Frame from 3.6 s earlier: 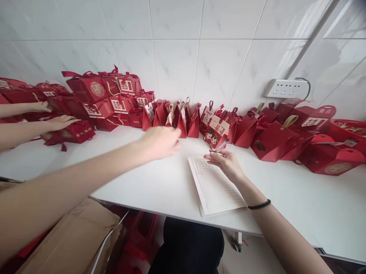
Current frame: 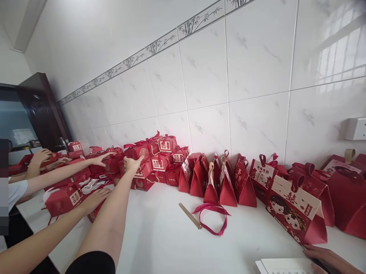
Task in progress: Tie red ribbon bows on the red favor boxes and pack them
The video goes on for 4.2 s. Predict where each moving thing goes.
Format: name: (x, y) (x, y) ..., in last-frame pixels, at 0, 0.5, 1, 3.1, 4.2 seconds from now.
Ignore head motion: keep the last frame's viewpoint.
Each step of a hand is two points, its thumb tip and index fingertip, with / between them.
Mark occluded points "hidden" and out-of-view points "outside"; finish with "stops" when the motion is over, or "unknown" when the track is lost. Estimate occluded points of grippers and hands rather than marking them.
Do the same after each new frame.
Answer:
red hexagonal favor box with ribbon bow: (138, 156) (139, 154) (144, 147) (309, 254) hidden
left hand: (143, 156)/(125, 155) (142, 152)/(124, 148) (149, 155)/(131, 143) outside/(275, 223) unknown

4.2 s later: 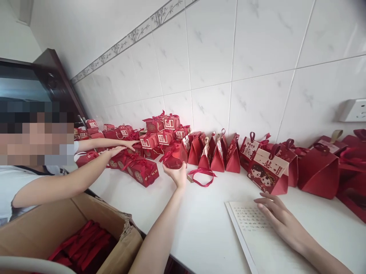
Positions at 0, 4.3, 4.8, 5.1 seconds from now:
red hexagonal favor box with ribbon bow: hidden (240, 208) (238, 191) (238, 183)
red hexagonal favor box with ribbon bow: (144, 171) (206, 194) (209, 184) (211, 178)
red hexagonal favor box with ribbon bow: hidden (182, 186) (186, 179) (191, 174)
red hexagonal favor box with ribbon bow: hidden (162, 178) (165, 175) (171, 172)
right hand: (260, 203)/(256, 205) (250, 214)/(252, 212) (246, 194)/(252, 196) (247, 186)/(248, 185)

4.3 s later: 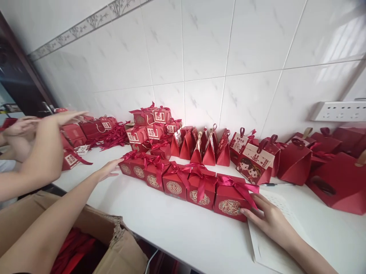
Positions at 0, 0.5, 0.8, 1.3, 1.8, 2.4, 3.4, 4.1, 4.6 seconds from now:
red hexagonal favor box with ribbon bow: (233, 199) (230, 184) (230, 177) (229, 176) (220, 176) (213, 175) (208, 170) (207, 169) (246, 166)
red hexagonal favor box with ribbon bow: (202, 189) (204, 179) (205, 173) (205, 173) (196, 171) (190, 170) (187, 166) (191, 165) (191, 165)
red hexagonal favor box with ribbon bow: (176, 183) (179, 175) (183, 169) (183, 170) (176, 168) (171, 166) (168, 164) stops
red hexagonal favor box with ribbon bow: (155, 175) (158, 172) (164, 168) (163, 168) (157, 165) (153, 164) (151, 161) stops
red hexagonal favor box with ribbon bow: (140, 168) (141, 168) (146, 165) (147, 164) (142, 161) (140, 159) stops
red hexagonal favor box with ribbon bow: hidden hidden hidden (133, 162) (130, 159) (128, 157) stops
right hand: (242, 205)/(243, 203) (238, 187)/(242, 188) (238, 179)/(238, 178) (235, 179)/(237, 177) (225, 179)/(230, 180) (218, 178)/(224, 180) (214, 175)/(221, 178) (234, 184)/(233, 189) (258, 172)/(250, 167)

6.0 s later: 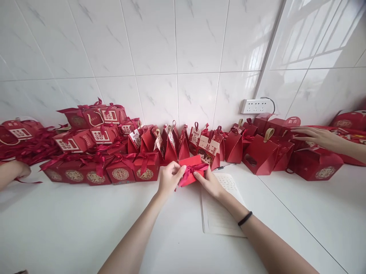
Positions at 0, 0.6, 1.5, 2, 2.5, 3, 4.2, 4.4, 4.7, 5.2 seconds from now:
left hand: (185, 167)/(179, 175) (179, 165)/(174, 175) (173, 162)/(171, 172) (181, 168)/(177, 159) (178, 167)/(179, 167) (182, 175)/(187, 170) (188, 172)/(188, 174) stops
right hand: (194, 172)/(197, 161) (204, 165)/(207, 159) (189, 180)/(192, 164) (191, 181)/(191, 168) (180, 185)/(179, 179) (179, 190)/(179, 190) (175, 201)/(175, 205) (192, 180)/(192, 181) (197, 172)/(206, 179) (201, 191)/(214, 191)

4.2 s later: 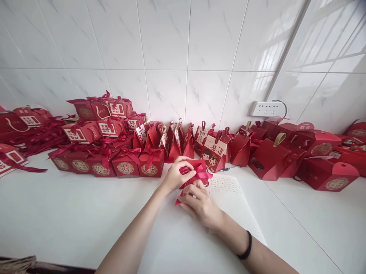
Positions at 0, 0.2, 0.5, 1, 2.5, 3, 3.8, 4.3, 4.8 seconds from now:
left hand: (194, 170)/(193, 171) (195, 170)/(193, 172) (195, 171)/(193, 172) (194, 170)/(192, 171) (185, 169)/(188, 170) (189, 169)/(190, 161) (189, 167)/(186, 169) (186, 170)/(185, 173) (186, 170)/(188, 168)
right hand: (180, 198)/(179, 201) (199, 178)/(197, 179) (204, 170)/(211, 177) (206, 189)/(219, 191) (207, 165)/(210, 170) stops

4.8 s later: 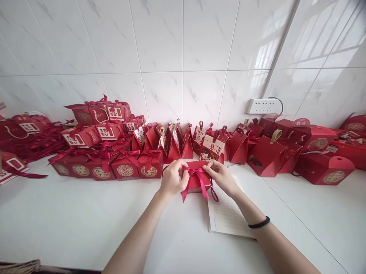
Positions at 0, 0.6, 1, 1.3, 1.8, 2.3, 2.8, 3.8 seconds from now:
left hand: (185, 171)/(187, 169) (185, 165)/(185, 164) (185, 166)/(185, 165) (185, 168)/(186, 167) (186, 168)/(186, 168) (192, 168)/(190, 163) (197, 173)/(196, 170) (195, 173)/(195, 171)
right hand: (203, 165)/(209, 170) (205, 163)/(211, 168) (204, 164)/(210, 170) (203, 165)/(210, 170) (203, 166)/(210, 170) (203, 166)/(208, 169) (191, 188)/(202, 202) (187, 203)/(192, 215)

